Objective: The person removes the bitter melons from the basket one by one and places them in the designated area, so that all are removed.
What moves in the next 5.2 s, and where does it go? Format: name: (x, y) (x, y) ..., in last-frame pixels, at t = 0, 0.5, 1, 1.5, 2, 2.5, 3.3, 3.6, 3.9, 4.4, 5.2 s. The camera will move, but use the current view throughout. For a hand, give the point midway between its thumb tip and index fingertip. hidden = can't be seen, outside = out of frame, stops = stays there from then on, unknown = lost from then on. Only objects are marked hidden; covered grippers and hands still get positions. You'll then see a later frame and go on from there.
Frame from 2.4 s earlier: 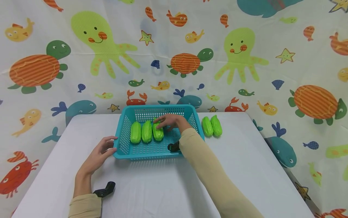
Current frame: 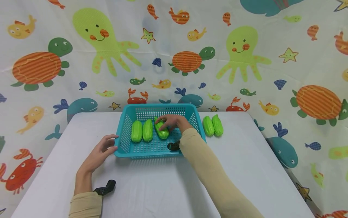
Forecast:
green bitter melon: (162, 129) (162, 127) (160, 125) (160, 117) (162, 109) (170, 105) (193, 106) (201, 107) (209, 108) (219, 112) (225, 117)
right hand: (154, 128) (154, 126) (153, 123) (152, 116) (155, 107) (163, 103) (188, 104) (197, 104) (206, 106) (217, 110) (224, 116)

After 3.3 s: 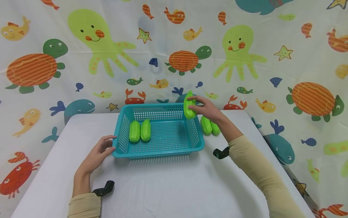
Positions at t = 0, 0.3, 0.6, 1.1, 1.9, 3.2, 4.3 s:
green bitter melon: (190, 105) (198, 106) (205, 107) (215, 111) (222, 116) (225, 124) (224, 123)
right hand: (185, 103) (194, 103) (203, 105) (214, 109) (221, 114) (222, 122) (221, 121)

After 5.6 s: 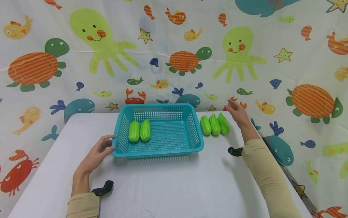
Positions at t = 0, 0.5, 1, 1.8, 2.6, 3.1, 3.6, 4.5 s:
right hand: (224, 103) (213, 99) (199, 97) (173, 98) (155, 101) (150, 106) (146, 114) (143, 122)

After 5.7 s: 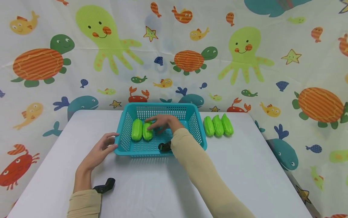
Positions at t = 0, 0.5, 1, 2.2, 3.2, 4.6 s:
green bitter melon: (147, 130) (152, 130) (153, 130) (157, 128) (155, 115) (163, 109)
right hand: (142, 126) (144, 126) (146, 127) (149, 125) (148, 111) (158, 104)

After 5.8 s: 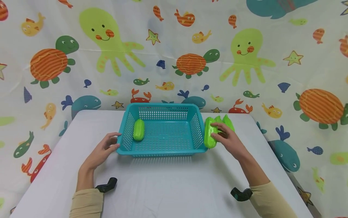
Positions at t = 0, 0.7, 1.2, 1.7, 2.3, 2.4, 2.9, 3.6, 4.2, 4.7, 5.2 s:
green bitter melon: (210, 133) (219, 140) (218, 147) stops
right hand: (208, 130) (216, 138) (215, 144) (213, 145) (213, 145) (213, 144) (213, 144) (223, 135) (220, 111) (199, 93) (164, 94)

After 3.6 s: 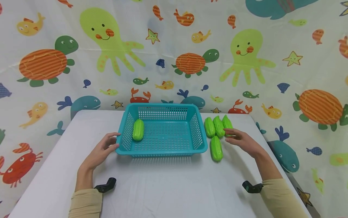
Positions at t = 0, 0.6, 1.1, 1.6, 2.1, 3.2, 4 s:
right hand: (223, 136) (220, 111) (198, 93) (163, 93) (146, 103) (139, 117) (135, 125)

